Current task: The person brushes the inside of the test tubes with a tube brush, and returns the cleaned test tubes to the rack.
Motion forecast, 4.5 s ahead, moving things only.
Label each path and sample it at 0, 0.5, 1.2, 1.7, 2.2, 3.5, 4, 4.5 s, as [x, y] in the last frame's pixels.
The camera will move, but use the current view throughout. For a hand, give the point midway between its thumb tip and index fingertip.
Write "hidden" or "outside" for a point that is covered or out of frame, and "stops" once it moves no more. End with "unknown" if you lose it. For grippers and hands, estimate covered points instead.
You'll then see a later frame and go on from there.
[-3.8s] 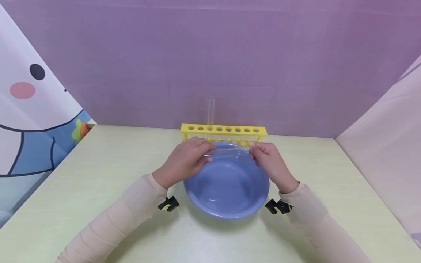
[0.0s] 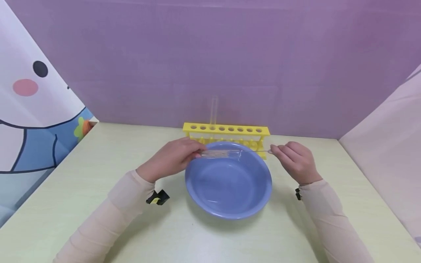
clear glass test tube: [201, 153] [196, 154] [189, 155] [186, 155] [180, 156] [173, 153] [172, 152] [175, 144]
wire-handled tube brush: [235, 152] [238, 154] [241, 154] [245, 154] [248, 155] [256, 151] stops
left hand: [202, 154] [197, 156] [192, 157] [189, 158] [184, 159] [176, 155] [174, 153] [174, 146]
right hand: [270, 149] [274, 149] [279, 150] [283, 151] [287, 152] [295, 149] [297, 149] [294, 153]

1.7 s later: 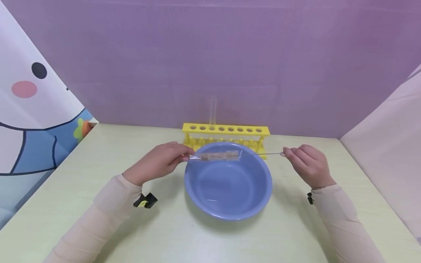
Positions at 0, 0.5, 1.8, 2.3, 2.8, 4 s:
clear glass test tube: [186, 156] [180, 156] [172, 154] [172, 153] [175, 145] [185, 117]
wire-handled tube brush: [245, 155] [248, 156] [256, 151] [258, 152] [255, 151] [253, 164]
left hand: [189, 158] [184, 159] [176, 156] [174, 154] [173, 146] [186, 114]
right hand: [283, 151] [287, 152] [296, 149] [297, 149] [295, 153] [287, 159]

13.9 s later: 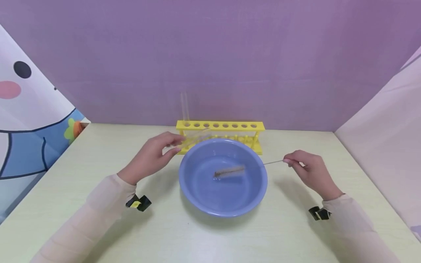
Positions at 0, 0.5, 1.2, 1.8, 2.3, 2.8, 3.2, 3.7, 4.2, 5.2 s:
clear glass test tube: [178, 143] [177, 153] [177, 153] [178, 155] [179, 156] [179, 157] [180, 157] [183, 156] stops
wire-handled tube brush: [251, 167] [256, 155] [260, 150] [259, 153] [255, 155] [254, 157] [253, 157] [248, 159] [246, 156] [241, 156]
left hand: [181, 146] [181, 152] [177, 153] [179, 155] [178, 156] [178, 158] [178, 157] [182, 157] stops
right hand: [284, 161] [294, 155] [305, 151] [304, 153] [298, 157] [296, 158] [295, 158] [290, 159] [287, 158] [280, 159]

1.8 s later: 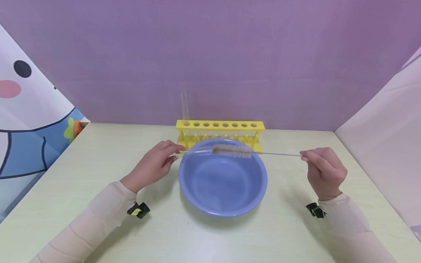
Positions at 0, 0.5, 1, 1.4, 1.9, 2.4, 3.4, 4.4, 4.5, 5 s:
clear glass test tube: [178, 155] [179, 155] [179, 156] [180, 156] [183, 155] [183, 154] [185, 154] [185, 155] [186, 155] [189, 155]
wire-handled tube brush: [259, 153] [255, 155] [254, 157] [253, 156] [248, 158] [246, 155] [241, 156] [236, 156] stops
left hand: [179, 154] [178, 156] [178, 157] [178, 157] [182, 157] [182, 156] [185, 156] [186, 157] stops
right hand: [304, 153] [298, 157] [296, 158] [295, 157] [290, 158] [287, 157] [280, 158] [275, 156] [275, 156] [272, 156]

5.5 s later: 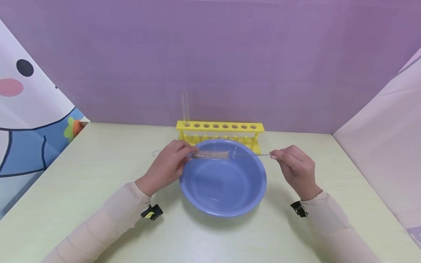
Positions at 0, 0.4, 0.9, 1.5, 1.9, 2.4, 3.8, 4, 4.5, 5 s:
clear glass test tube: [191, 154] [195, 154] [200, 155] [203, 156] [210, 156] stops
wire-handled tube brush: [234, 155] [234, 154] [231, 155] [226, 155] [221, 156] [217, 155] [215, 154] stops
left hand: [191, 156] [196, 155] [202, 156] [205, 156] [211, 157] [213, 158] [211, 157] stops
right hand: [271, 156] [273, 154] [269, 155] [263, 156] [256, 158] [252, 158] [248, 158] [249, 158] stops

